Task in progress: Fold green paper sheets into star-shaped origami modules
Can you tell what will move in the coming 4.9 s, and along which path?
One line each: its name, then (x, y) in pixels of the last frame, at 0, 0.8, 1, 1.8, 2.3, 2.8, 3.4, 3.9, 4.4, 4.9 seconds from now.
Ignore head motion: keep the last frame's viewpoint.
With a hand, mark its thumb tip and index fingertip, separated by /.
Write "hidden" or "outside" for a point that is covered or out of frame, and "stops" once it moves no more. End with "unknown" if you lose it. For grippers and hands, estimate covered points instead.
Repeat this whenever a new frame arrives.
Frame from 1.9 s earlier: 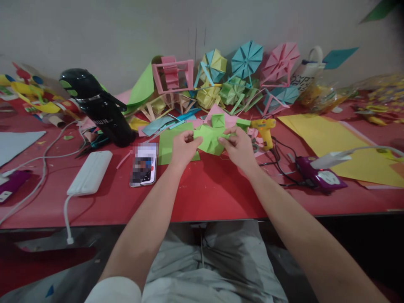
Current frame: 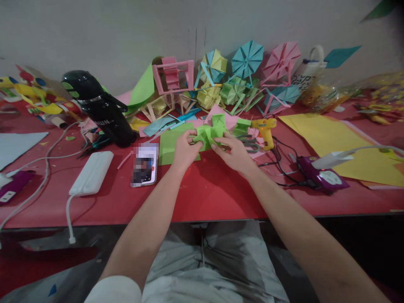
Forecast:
left hand: (202, 144)/(200, 136) (206, 147)/(206, 135) (207, 145)/(207, 135) (205, 140)/(206, 141) (214, 141)/(209, 142) (212, 139)/(211, 144) (214, 147)/(210, 141) (214, 145)/(209, 139) (215, 141)/(210, 141) (207, 139)/(207, 144)
right hand: (212, 145)/(209, 145) (213, 147)/(204, 142) (213, 147)/(205, 142) (211, 146)/(207, 143) (212, 143)/(209, 144) (213, 142)/(210, 144) (214, 142)/(212, 145) (214, 142)/(211, 144) (214, 142)/(211, 144) (213, 141)/(217, 143)

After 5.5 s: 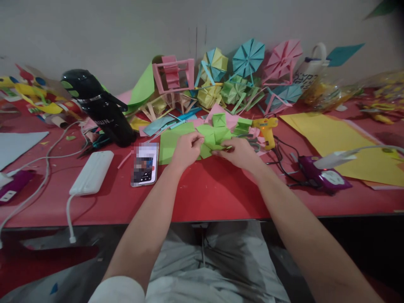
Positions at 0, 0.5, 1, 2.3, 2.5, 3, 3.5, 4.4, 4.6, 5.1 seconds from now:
left hand: (202, 140)/(204, 144) (202, 134)/(201, 138) (201, 135)/(201, 140) (208, 137)/(203, 134) (205, 135)/(203, 135) (213, 140)/(207, 136) (211, 140)/(206, 136) (209, 139)/(202, 138) (207, 139)/(201, 137) (209, 141)/(206, 135)
right hand: (209, 151)/(225, 155) (217, 138)/(220, 127) (217, 137)/(222, 131) (214, 139)/(219, 134) (216, 137)/(221, 133) (215, 138)/(220, 133) (213, 140)/(212, 141) (213, 140)/(219, 151) stops

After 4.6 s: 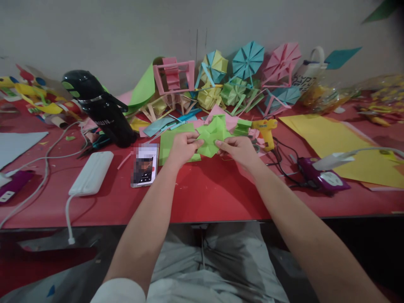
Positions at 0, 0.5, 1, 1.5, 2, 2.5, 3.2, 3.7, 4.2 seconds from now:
left hand: (208, 140)/(202, 138) (209, 142)/(206, 136) (212, 140)/(206, 138) (213, 144)/(206, 143) (205, 146)/(208, 145) (212, 144)/(210, 144) (211, 146)/(212, 139) stops

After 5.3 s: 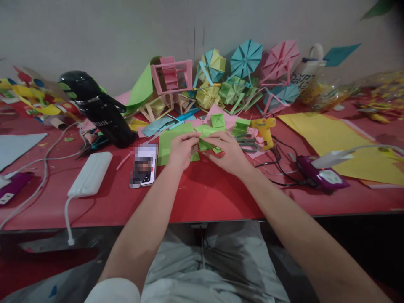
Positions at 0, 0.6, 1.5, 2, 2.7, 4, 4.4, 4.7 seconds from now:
left hand: (201, 139)/(200, 135) (199, 136)/(198, 134) (202, 135)/(196, 127) (209, 142)/(207, 137) (212, 149)/(211, 140) (205, 135)/(204, 137) (202, 133)/(202, 135) (208, 131)/(205, 137)
right hand: (207, 151)/(199, 141) (210, 149)/(200, 146) (214, 137)/(216, 137) (214, 138)/(215, 134) (212, 139)/(214, 138) (210, 141)/(210, 143) (217, 144)/(210, 148) (219, 147)/(211, 147)

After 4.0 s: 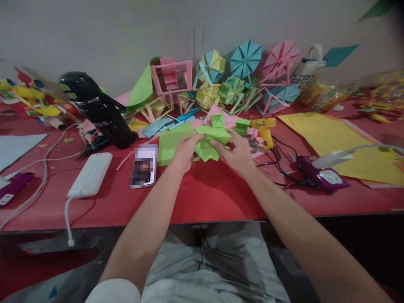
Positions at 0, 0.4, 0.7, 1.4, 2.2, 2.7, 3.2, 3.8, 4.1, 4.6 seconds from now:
left hand: (205, 135)/(205, 138) (202, 133)/(202, 135) (208, 131)/(205, 137) (204, 139)/(206, 137) (213, 145)/(209, 146) (208, 141)/(206, 142) (215, 147)/(210, 143) (208, 147)/(212, 138) (212, 152)/(215, 144) (215, 146)/(210, 144)
right hand: (210, 141)/(210, 144) (217, 145)/(210, 148) (219, 147)/(211, 147) (215, 142)/(216, 132) (212, 144)/(211, 135) (213, 139)/(220, 146) (219, 139)/(219, 141) (216, 137)/(215, 133) (213, 141)/(215, 145) (214, 143)/(217, 146)

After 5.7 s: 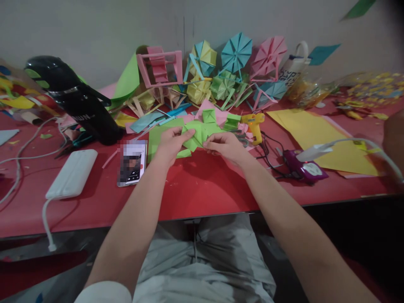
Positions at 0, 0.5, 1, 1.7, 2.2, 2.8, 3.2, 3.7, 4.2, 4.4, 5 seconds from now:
right hand: (200, 145)/(206, 149) (200, 147)/(205, 151) (200, 149)/(204, 152) (201, 137)/(206, 143) (200, 139)/(205, 145) (198, 142)/(203, 147) (200, 141)/(206, 146) (200, 141)/(205, 146) (202, 139)/(207, 144) (203, 135)/(208, 142) (208, 129)/(211, 136)

